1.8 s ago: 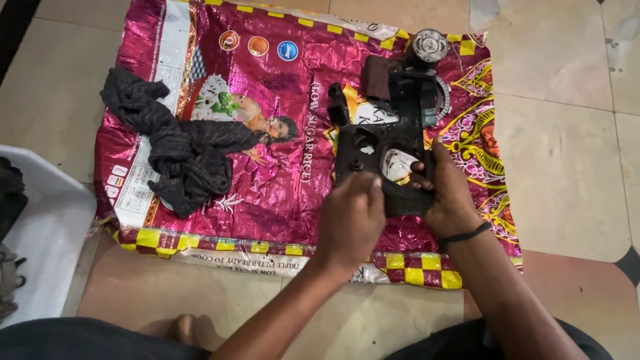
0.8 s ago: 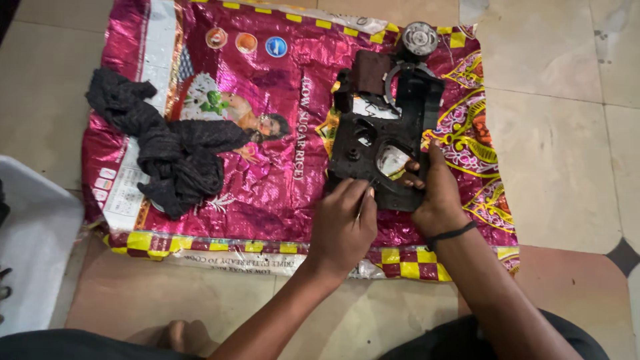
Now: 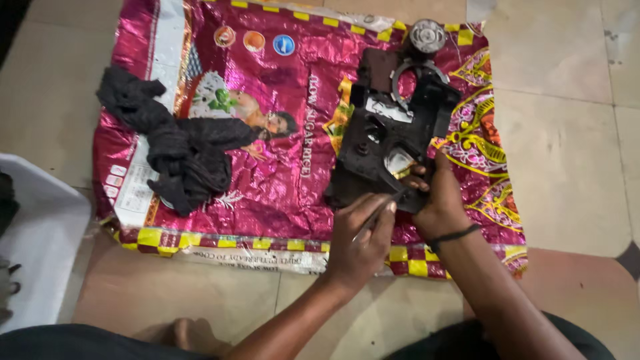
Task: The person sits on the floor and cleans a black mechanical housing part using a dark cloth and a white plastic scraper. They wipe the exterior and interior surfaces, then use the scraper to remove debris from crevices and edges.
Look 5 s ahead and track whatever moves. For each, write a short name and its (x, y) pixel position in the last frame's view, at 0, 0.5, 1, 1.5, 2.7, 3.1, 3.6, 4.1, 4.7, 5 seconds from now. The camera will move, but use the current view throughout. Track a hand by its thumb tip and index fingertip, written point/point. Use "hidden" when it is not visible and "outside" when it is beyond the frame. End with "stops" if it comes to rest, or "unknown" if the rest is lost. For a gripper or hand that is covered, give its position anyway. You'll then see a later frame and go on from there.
black mechanical housing: (394, 138) (397, 141) (396, 141) (396, 143) (403, 143) (408, 145) (404, 151) (404, 151) (408, 149) (409, 147)
flat pale scraper blade: (369, 222) (366, 217) (371, 229) (366, 230) (346, 191) (305, 161) (318, 165) (329, 173) (333, 174) (323, 164)
left hand: (388, 202)/(391, 204) (378, 202)/(381, 196) (382, 208)/(383, 204) (376, 205)/(376, 204) (362, 187)/(366, 194) (326, 172)/(324, 173) (330, 182)/(329, 185) (338, 184)/(341, 184) (343, 188)/(343, 188) (340, 181)/(339, 185)
right hand: (442, 149)/(424, 160) (441, 155)/(427, 165) (440, 154)/(428, 166) (444, 155)/(427, 166) (444, 159)/(425, 168) (451, 162)/(428, 171) (435, 168)/(433, 173) (430, 172)/(423, 174) stops

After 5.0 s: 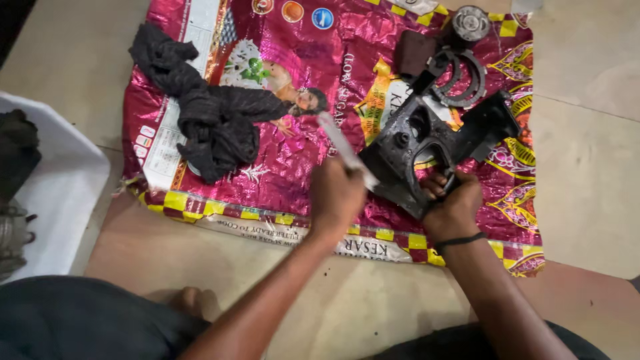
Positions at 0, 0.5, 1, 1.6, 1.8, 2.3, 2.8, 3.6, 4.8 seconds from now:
flat pale scraper blade: (347, 151) (351, 159) (362, 162) (370, 157) (375, 167) (379, 170) (366, 158) (395, 184) (391, 177)
left hand: (363, 169)/(361, 174) (367, 174)/(363, 179) (372, 177)/(370, 181) (380, 173)/(378, 176) (383, 179)/(383, 179) (394, 183)/(389, 184) (380, 172)/(372, 183) (409, 183)/(402, 191) (403, 188)/(395, 194)

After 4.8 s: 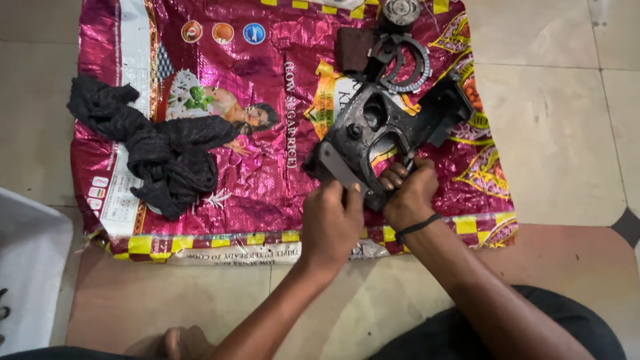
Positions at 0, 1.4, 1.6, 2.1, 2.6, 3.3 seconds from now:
flat pale scraper blade: (343, 172) (331, 165) (327, 173) (271, 160) (314, 195) (317, 192)
left hand: (356, 182)/(351, 188) (348, 180)/(343, 187) (345, 183)/(339, 201) (299, 167)/(305, 182) (323, 183)/(326, 191) (328, 179)/(330, 184)

